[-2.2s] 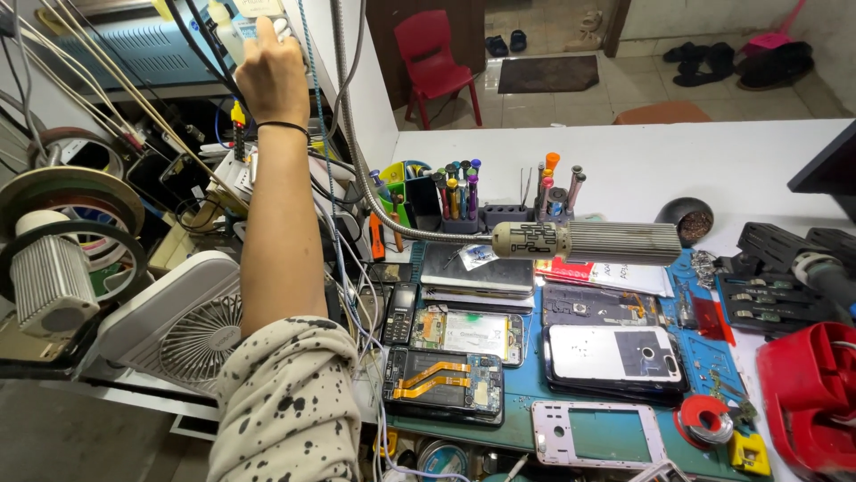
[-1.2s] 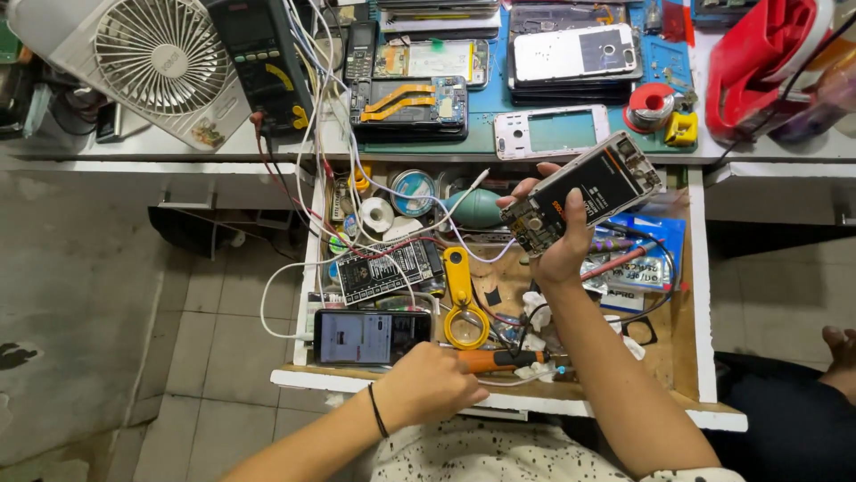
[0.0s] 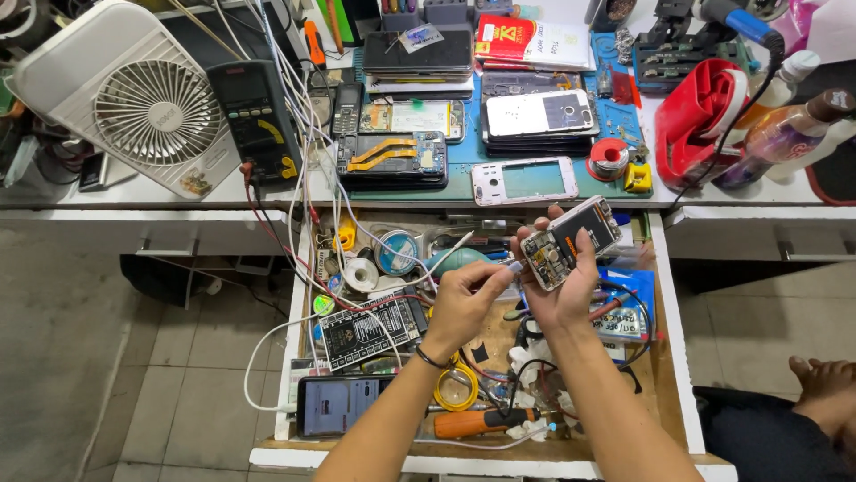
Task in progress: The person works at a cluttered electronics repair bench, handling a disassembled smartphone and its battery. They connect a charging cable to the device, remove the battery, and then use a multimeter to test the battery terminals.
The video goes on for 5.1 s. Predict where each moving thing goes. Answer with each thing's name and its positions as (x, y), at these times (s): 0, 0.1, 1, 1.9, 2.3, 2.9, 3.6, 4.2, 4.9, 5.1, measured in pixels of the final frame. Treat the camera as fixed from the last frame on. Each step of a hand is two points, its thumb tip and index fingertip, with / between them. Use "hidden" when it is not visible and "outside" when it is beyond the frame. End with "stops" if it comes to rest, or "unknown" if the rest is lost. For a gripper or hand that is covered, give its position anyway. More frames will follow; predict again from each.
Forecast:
opened white smartphone with black battery: (570, 242) (566, 242) (558, 242) (569, 238) (564, 241) (564, 243) (553, 228) (548, 222) (522, 237) (510, 248)
pale lavender charging cable: (412, 260) (414, 256) (407, 240) (410, 247) (411, 249) (388, 255) (378, 232) (380, 238) (398, 247) (399, 255)
left hand: (511, 272)/(519, 271) (513, 273)/(521, 273) (504, 266)/(508, 259) (501, 278)/(503, 273) (505, 284)/(503, 279) (510, 288)/(506, 313) (502, 272)/(502, 292) (502, 271)/(506, 286) (507, 263)/(505, 268) (505, 258)/(504, 272)
right hand: (582, 231)/(554, 211) (576, 229)/(549, 211) (569, 231)/(542, 212) (572, 232)/(546, 212) (565, 235)/(541, 216) (604, 241)/(532, 222) (586, 222)/(525, 214) (588, 215)/(524, 205) (567, 228)/(498, 214) (552, 229)/(482, 234)

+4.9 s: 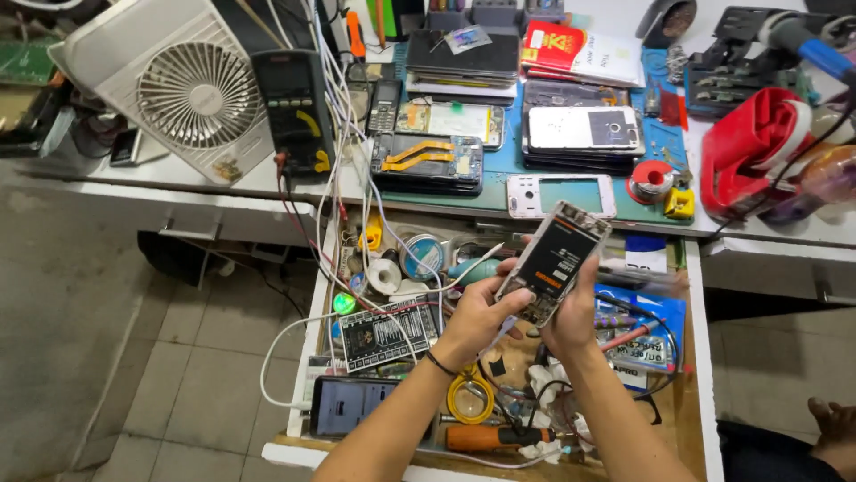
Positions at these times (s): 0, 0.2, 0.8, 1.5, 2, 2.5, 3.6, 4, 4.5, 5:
opened white smartphone with black battery: (552, 264) (538, 274) (540, 281) (594, 261) (594, 266) (582, 253) (596, 260) (594, 274) (544, 279) (538, 275)
pale lavender charging cable: (420, 265) (420, 273) (424, 282) (425, 281) (427, 279) (423, 261) (435, 269) (439, 271) (470, 384) (467, 365)
left hand: (535, 292)/(531, 296) (534, 286)/(530, 301) (526, 290)/(530, 304) (542, 308)/(550, 307) (542, 308)/(542, 318) (510, 268)/(510, 250) (527, 282)/(507, 232) (546, 303)/(541, 261) (518, 271)/(529, 277) (516, 269)/(532, 275)
right hand: (602, 260)/(526, 236) (584, 258)/(508, 255) (539, 275)/(505, 271) (609, 255)/(585, 234) (610, 258)/(575, 242) (595, 257)/(569, 241) (590, 268)/(586, 234) (598, 287)/(589, 264) (583, 269)/(530, 247) (562, 280)/(526, 243)

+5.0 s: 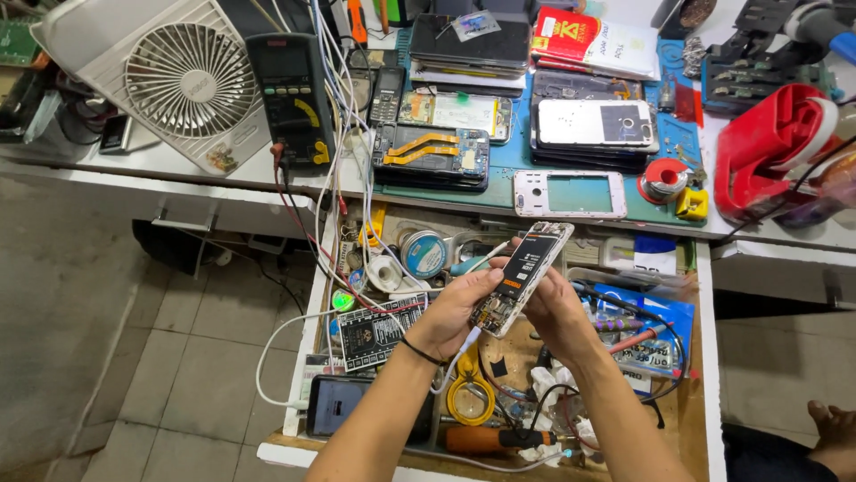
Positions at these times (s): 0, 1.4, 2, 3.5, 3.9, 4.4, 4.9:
opened white smartphone with black battery: (523, 278) (584, 272) (513, 281) (525, 298) (524, 295) (527, 296) (516, 268)
pale lavender charging cable: (448, 368) (449, 301) (397, 228) (428, 213) (448, 206) (451, 207) (440, 189)
left hand: (501, 272)/(518, 278) (546, 329)/(555, 317) (490, 281)/(507, 275) (548, 317)/(505, 249) (544, 315)/(510, 252) (547, 319)/(509, 254) (539, 285)/(500, 223)
right hand: (546, 285)/(513, 245) (589, 292)/(602, 249) (494, 325)/(541, 272) (533, 279)/(524, 289) (534, 289)/(531, 312) (536, 286)/(537, 312) (549, 323)/(533, 338)

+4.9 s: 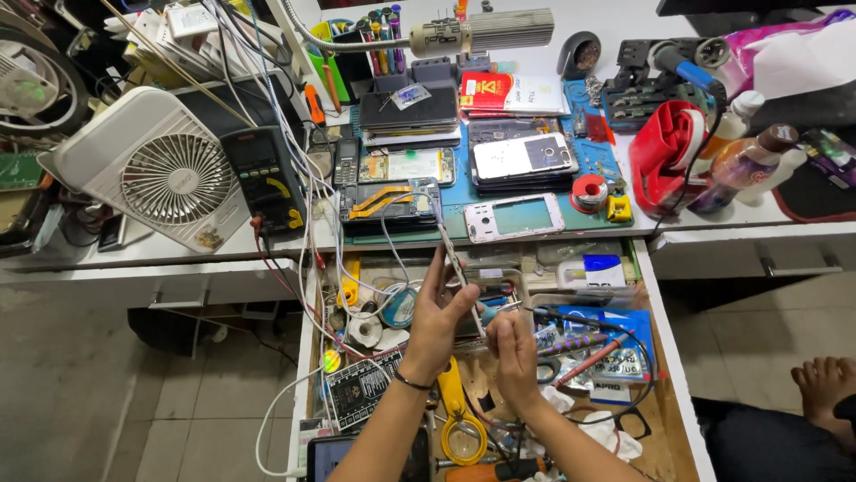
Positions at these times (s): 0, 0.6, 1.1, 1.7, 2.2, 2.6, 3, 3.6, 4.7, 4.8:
opened white smartphone with black battery: (461, 278) (480, 262) (487, 262) (487, 259) (485, 261) (482, 261) (477, 255) stops
pale lavender charging cable: (384, 222) (415, 200) (431, 198) (428, 200) (427, 203) (422, 207) (418, 202) stops
left hand: (478, 287)/(445, 243) (493, 267)/(467, 228) (496, 279)/(477, 243) (499, 278)/(478, 241) (499, 279)/(478, 242) (495, 277)/(475, 240) (495, 281)/(475, 238) (490, 282)/(472, 242) stops
right hand: (502, 323)/(493, 341) (505, 240)/(494, 258) (495, 249)/(493, 275) (496, 251)/(495, 276) (492, 251)/(492, 276) (490, 251)/(490, 276) (488, 250)/(480, 264) (488, 252)/(488, 278) stops

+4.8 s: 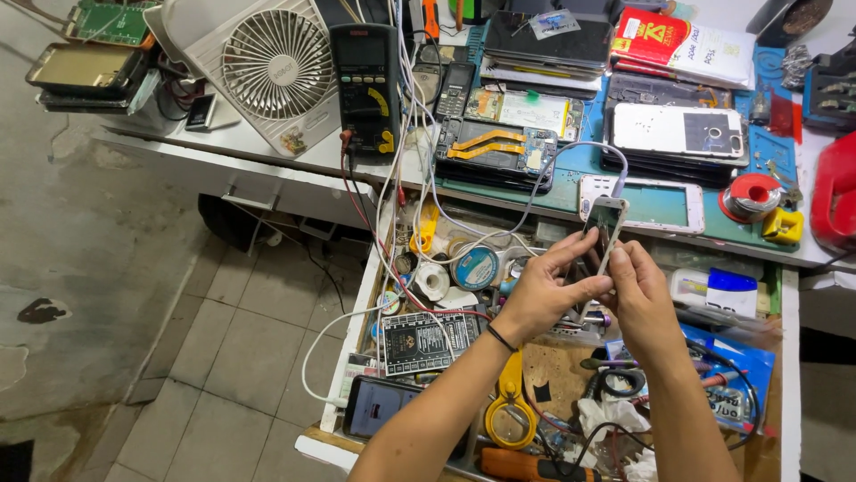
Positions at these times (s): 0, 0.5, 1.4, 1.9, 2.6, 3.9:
opened white smartphone with black battery: (599, 245) (596, 250) (596, 247) (598, 248) (598, 250) (571, 256)
pale lavender charging cable: (548, 163) (546, 166) (543, 166) (547, 164) (546, 166) (457, 194)
left hand: (605, 283)/(594, 229) (603, 287)/(592, 234) (603, 284)/(597, 235) (604, 284)/(598, 235) (605, 285)/(598, 236) (598, 285)/(528, 202)
right hand: (617, 248)/(605, 273) (616, 252)/(604, 276) (612, 252)/(608, 272) (613, 252)/(607, 271) (614, 253)/(604, 267) (647, 272)/(618, 255)

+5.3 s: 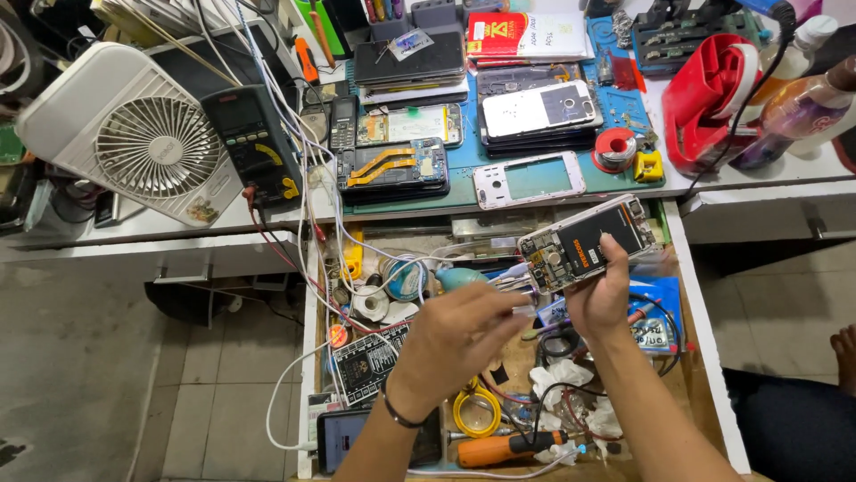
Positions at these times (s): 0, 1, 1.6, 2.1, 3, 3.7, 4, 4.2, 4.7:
opened white smartphone with black battery: (586, 244) (575, 253) (574, 255) (568, 256) (601, 235) (467, 256) (495, 274) (497, 266) (496, 259)
pale lavender charging cable: (417, 264) (424, 257) (424, 258) (425, 260) (391, 246) stops
left hand: (526, 323)/(532, 305) (510, 292)/(508, 280) (509, 291)/(511, 280) (507, 298)/(508, 287) (435, 259)/(435, 244) (436, 256)/(447, 266) (473, 270)/(477, 269) (478, 277)/(459, 250) (501, 305)/(494, 303)
right hand: (608, 237)/(584, 221) (590, 248)/(577, 232) (591, 248)/(584, 228) (583, 247)/(572, 229) (625, 239)/(576, 234) (468, 325)/(459, 296) (531, 261)/(465, 273) (527, 244)/(466, 256) (518, 252)/(461, 271)

